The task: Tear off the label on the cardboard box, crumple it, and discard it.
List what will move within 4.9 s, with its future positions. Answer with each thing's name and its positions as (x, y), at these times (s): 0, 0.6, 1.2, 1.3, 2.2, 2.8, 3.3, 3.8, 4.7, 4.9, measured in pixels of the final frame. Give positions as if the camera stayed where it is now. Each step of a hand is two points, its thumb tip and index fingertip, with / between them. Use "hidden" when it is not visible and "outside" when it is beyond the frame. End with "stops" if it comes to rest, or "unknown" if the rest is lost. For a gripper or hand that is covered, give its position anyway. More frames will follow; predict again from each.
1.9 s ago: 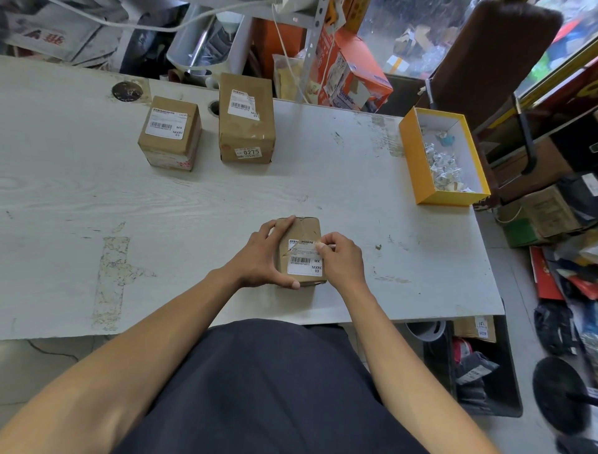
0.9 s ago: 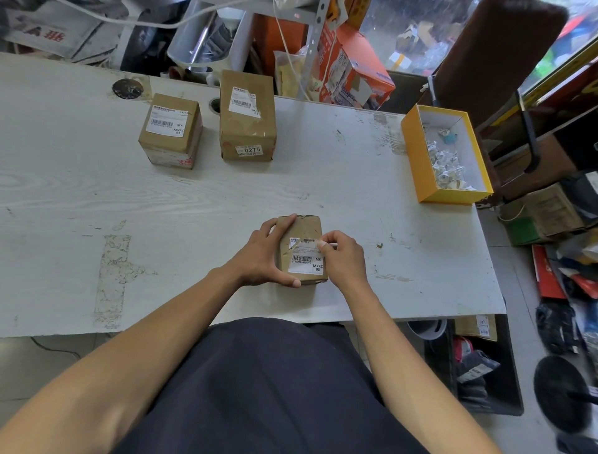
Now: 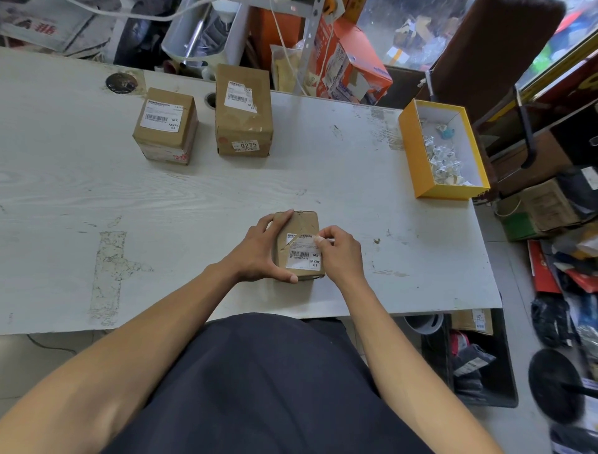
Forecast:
small brown cardboard box: (299, 245) (300, 245) (300, 246) (300, 246) (298, 251) (298, 247) (315, 230) (322, 228) stops
white barcode label: (304, 252) (304, 252) (306, 250) (305, 251) (303, 227) (308, 219) (326, 234) (330, 241) stops
left hand: (299, 280)/(290, 210) (298, 280)/(290, 210) (298, 281)/(290, 209) (298, 281)/(290, 209) (282, 254)/(272, 204) (297, 263)/(289, 221) (301, 221)/(312, 209) (313, 220)/(315, 213) (315, 212)/(317, 211) (316, 212)/(317, 211)
right hand: (320, 237)/(317, 241) (320, 236)/(318, 241) (321, 233)/(317, 238) (320, 233)/(316, 238) (319, 217)/(317, 217) (324, 208)/(323, 208) (337, 220)/(340, 220) (338, 224)/(338, 228) stops

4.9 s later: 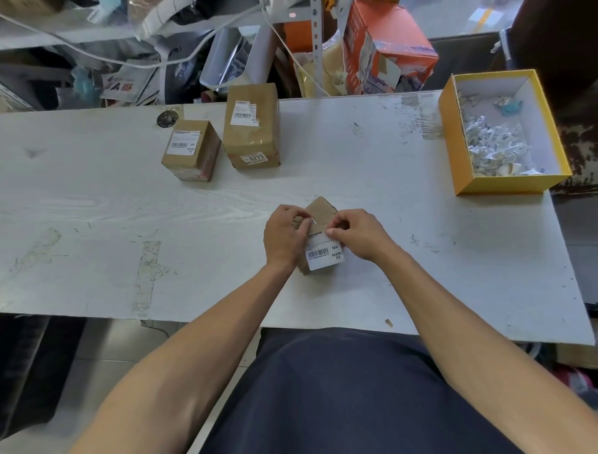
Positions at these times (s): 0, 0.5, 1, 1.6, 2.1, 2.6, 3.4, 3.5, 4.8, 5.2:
small brown cardboard box: (318, 234) (318, 234) (319, 234) (318, 235) (318, 235) (318, 235) (316, 244) (319, 247) (332, 242) (343, 252)
white barcode label: (323, 251) (324, 251) (324, 251) (324, 251) (324, 251) (324, 250) (326, 234) (333, 233) (354, 187) (342, 190)
left hand: (308, 220)/(310, 219) (307, 218)/(308, 214) (309, 218)/(309, 219) (306, 213)/(305, 217) (305, 212)/(306, 217) (305, 212)/(305, 217) (300, 222)/(301, 228) (302, 220)/(304, 228) (338, 252)/(307, 196) (337, 273)/(327, 205)
right hand: (328, 233)/(328, 234) (328, 233)/(328, 234) (328, 233)/(328, 234) (328, 233)/(329, 234) (328, 232)/(328, 233) (328, 232)/(328, 233) (340, 222)/(338, 222) (346, 221)/(344, 221) (333, 259)/(362, 198) (332, 274)/(355, 199)

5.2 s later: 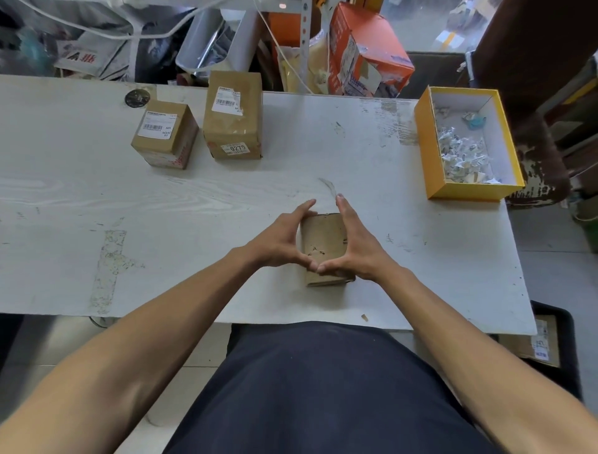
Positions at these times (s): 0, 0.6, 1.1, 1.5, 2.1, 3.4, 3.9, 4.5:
white barcode label: (328, 186) (314, 200) (317, 191) (318, 194) hidden hidden (327, 193) (320, 185)
left hand: (320, 268)/(311, 201) (317, 285)/(315, 203) (325, 244)/(320, 191) (321, 251)/(319, 197) (318, 249)/(314, 200) (313, 180)/(315, 167) (320, 187)/(316, 168) (310, 183)/(314, 181)
right hand: (315, 269)/(339, 196) (326, 273)/(343, 198) (325, 238)/(338, 203) (324, 250)/(338, 210) (324, 249)/(338, 211) (328, 182)/(325, 186) (330, 179)/(333, 185) (328, 185)/(333, 190)

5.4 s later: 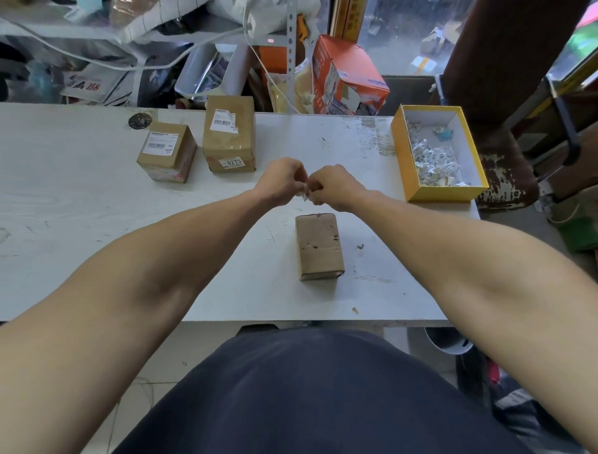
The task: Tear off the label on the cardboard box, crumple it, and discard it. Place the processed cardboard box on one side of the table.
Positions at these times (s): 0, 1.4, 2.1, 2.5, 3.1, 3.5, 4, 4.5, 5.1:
small brown cardboard box: (320, 246) (320, 246) (320, 246) (320, 246) (320, 246) (320, 246) (320, 246) (318, 242) (299, 134)
left hand: (302, 189)/(304, 185) (463, 176)/(459, 181) (458, 148)/(449, 148) (463, 114)/(462, 117) (453, 101)/(458, 104) (446, 151)/(432, 135) (342, 224)/(327, 198) (308, 282)/(309, 234) (283, 151)/(289, 119)
right hand: (315, 195)/(313, 200) (463, 179)/(489, 172) (482, 168)/(482, 173) (488, 131)/(484, 137) (482, 110)/(480, 117) (472, 130)/(476, 137) (381, 221)/(377, 219) (330, 279)/(324, 239) (314, 151)/(306, 125)

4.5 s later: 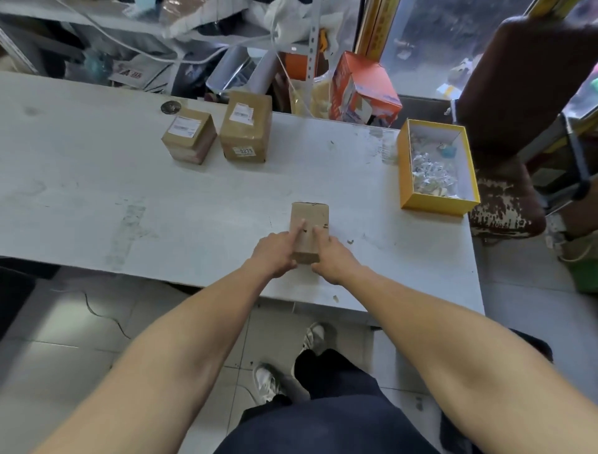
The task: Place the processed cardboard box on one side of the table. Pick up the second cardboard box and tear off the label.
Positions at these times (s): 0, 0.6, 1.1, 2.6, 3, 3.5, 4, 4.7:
small brown cardboard box: (309, 230) (306, 130) (308, 131) (306, 136) stops
small cardboard box with red-printed tape: (189, 136) (189, 136) (189, 136) (192, 160) (234, 224) (261, 232) stops
left hand: (293, 261)/(301, 219) (288, 144)/(298, 117) (293, 142)/(301, 123) (168, 171)/(174, 147) (214, 246)/(219, 215) (240, 252)/(248, 223) (250, 248)/(253, 205) (247, 228)/(256, 206)
right hand: (313, 262)/(314, 225) (316, 147)/(313, 124) (316, 146)/(313, 130) (189, 174)/(197, 147) (230, 248)/(239, 223) (241, 249)/(270, 212) (265, 228)/(274, 214) (272, 222)/(272, 215)

